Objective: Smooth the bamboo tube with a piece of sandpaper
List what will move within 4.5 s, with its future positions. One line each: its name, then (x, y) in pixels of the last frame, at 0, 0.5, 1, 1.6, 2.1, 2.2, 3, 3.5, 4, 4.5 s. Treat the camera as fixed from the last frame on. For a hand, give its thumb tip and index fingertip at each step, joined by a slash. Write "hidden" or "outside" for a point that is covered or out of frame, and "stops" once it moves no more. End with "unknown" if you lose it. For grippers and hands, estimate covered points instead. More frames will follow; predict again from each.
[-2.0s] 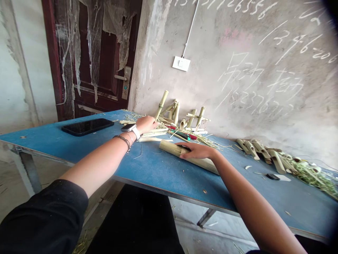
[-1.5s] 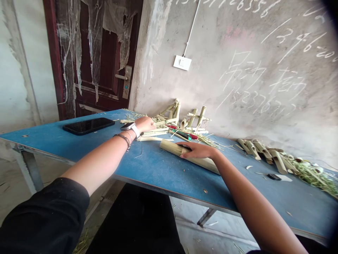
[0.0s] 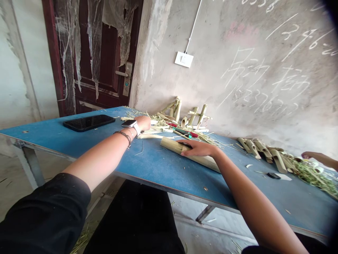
thin bamboo stick: (154, 122) (158, 129) (155, 125) (159, 113) (162, 110) (165, 111) (159, 115) (172, 103) (162, 116) (162, 119)
left hand: (152, 128)/(149, 125) (154, 130)/(153, 127) (153, 132)/(151, 129) (157, 105)/(155, 107) (163, 121)/(158, 124) (162, 130)/(157, 131) (156, 126)/(153, 124) (160, 119)/(157, 116) (155, 123)/(153, 121) (161, 120)/(158, 123)

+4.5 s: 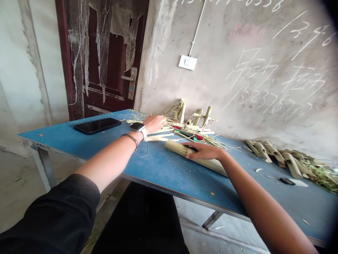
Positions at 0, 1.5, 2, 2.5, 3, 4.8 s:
thin bamboo stick: (167, 121) (172, 116) (160, 124) (169, 113) (158, 124) hidden
left hand: (166, 122)/(163, 125) (163, 119)/(159, 120) (160, 122)/(157, 121) (159, 122)/(157, 119) (157, 125)/(154, 122) (186, 165)/(192, 154)

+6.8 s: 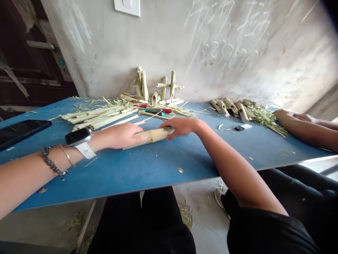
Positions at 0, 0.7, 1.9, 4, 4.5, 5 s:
thick bamboo tube: (148, 137) hidden (161, 134) (155, 130) stops
dark piece of sandpaper: (169, 131) (169, 133) (167, 129) hidden hidden (166, 207)
right hand: (167, 141)/(159, 133) (165, 142)/(158, 135) (156, 139)/(155, 133) unknown

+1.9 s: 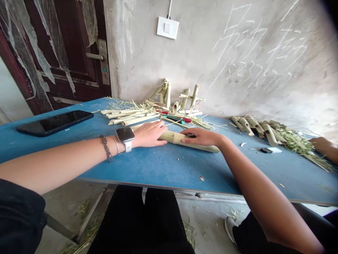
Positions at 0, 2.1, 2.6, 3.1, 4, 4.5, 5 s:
thick bamboo tube: (182, 140) (175, 135) (174, 135) (174, 134) (169, 131) (166, 130) (165, 131)
dark piece of sandpaper: (191, 135) hidden hidden (206, 198) (182, 134) (175, 134) (174, 134)
left hand: (166, 142)/(164, 133) (162, 139)/(163, 131) (162, 139)/(163, 131) (161, 139)/(163, 131) (162, 130)/(161, 129) (161, 135)/(161, 130) (159, 138)/(162, 129)

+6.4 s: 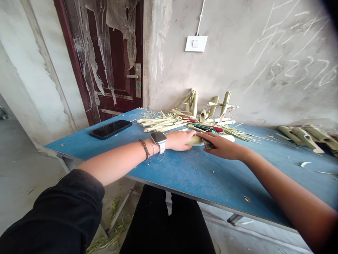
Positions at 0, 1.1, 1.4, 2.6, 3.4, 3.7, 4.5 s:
dark piece of sandpaper: (208, 145) (215, 140) (215, 139) (217, 139) (208, 142) (218, 140) (206, 142)
right hand: (204, 149)/(194, 135) (215, 145)/(204, 132) (218, 143)/(205, 132) (210, 141)/(207, 133) (204, 149)/(193, 134) (216, 147)/(209, 133) (209, 145)/(193, 133)

